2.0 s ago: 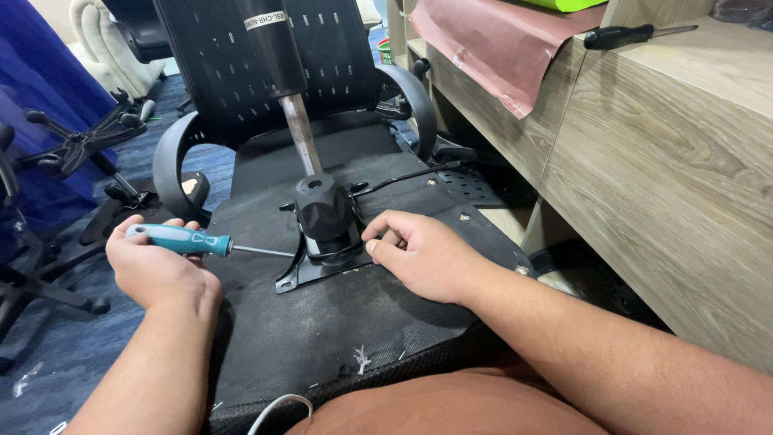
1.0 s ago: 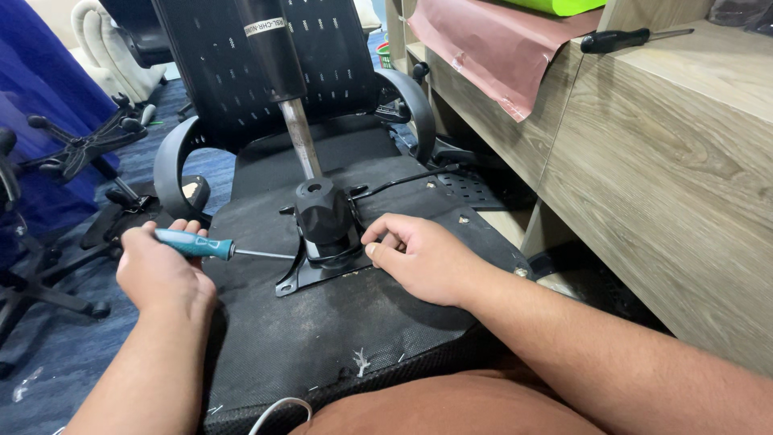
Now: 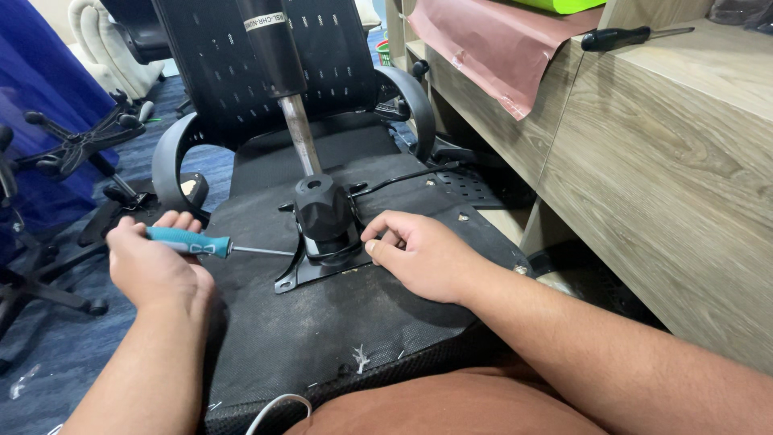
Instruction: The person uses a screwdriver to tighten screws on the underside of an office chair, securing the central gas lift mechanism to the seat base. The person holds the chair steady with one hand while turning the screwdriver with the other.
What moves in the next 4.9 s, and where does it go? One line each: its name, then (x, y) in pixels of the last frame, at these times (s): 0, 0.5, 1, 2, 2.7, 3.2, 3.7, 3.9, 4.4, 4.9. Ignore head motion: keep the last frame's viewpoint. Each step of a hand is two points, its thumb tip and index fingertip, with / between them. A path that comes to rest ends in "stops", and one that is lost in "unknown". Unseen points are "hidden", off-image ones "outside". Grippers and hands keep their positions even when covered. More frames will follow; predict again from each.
left hand: (137, 221)/(138, 210) (123, 198)/(143, 225) (119, 204)/(128, 218) (143, 204)/(157, 205) (124, 217)/(137, 211) (128, 199)/(146, 213) (120, 215)/(141, 226) (104, 212)/(136, 231) (103, 219)/(137, 210) (139, 228)/(155, 228)

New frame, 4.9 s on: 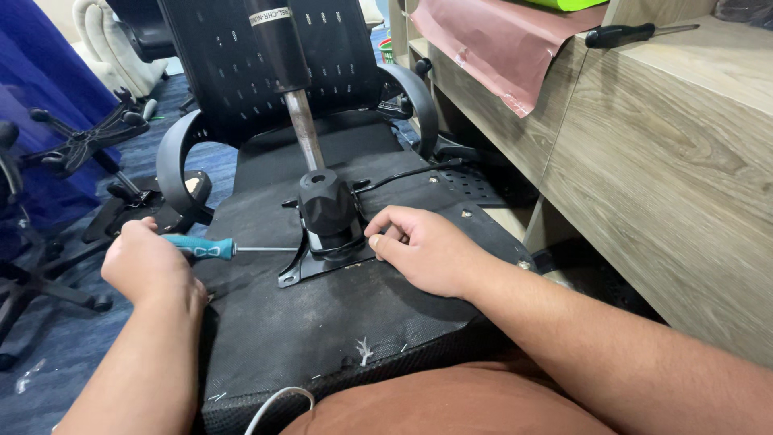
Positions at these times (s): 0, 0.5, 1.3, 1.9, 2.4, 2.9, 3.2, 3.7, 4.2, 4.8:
teal-handled screwdriver: (214, 248) (215, 233) (213, 241) (214, 238) (212, 237) (210, 225) (210, 236) (210, 235) (209, 237) (211, 227)
left hand: (142, 224)/(158, 225) (153, 203)/(140, 220) (137, 198)/(144, 201) (131, 209)/(142, 202) (136, 200)/(147, 192) (128, 189)/(131, 191) (127, 192)/(130, 201) (151, 191)/(128, 205) (126, 199)/(146, 201) (150, 194)/(129, 207)

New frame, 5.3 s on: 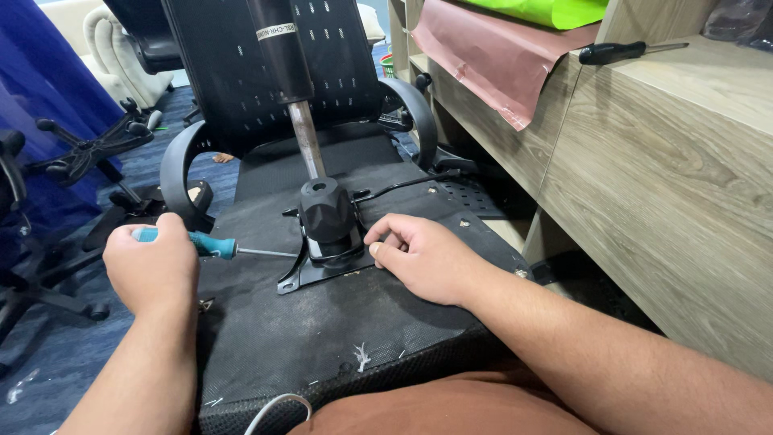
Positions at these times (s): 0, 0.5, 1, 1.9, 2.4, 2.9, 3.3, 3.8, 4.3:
left hand: (167, 218)/(161, 236) (151, 202)/(164, 226) (157, 245)/(171, 238) (169, 207)/(166, 237) (175, 209)/(160, 230) (173, 206)/(172, 225) (163, 209)/(179, 215) (167, 210)/(169, 209) (171, 217)/(167, 232)

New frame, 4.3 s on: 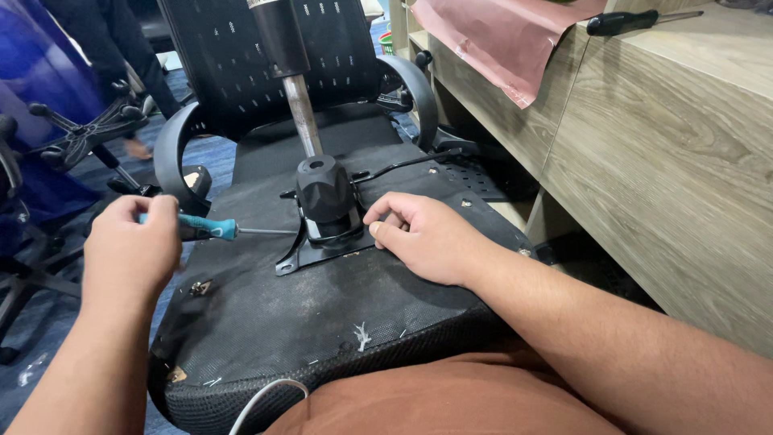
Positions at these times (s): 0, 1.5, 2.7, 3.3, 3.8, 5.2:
left hand: (166, 198)/(163, 214) (167, 199)/(164, 201) (157, 197)/(161, 198) (170, 201)/(161, 202) (161, 203)/(162, 203) (180, 198)/(171, 199)

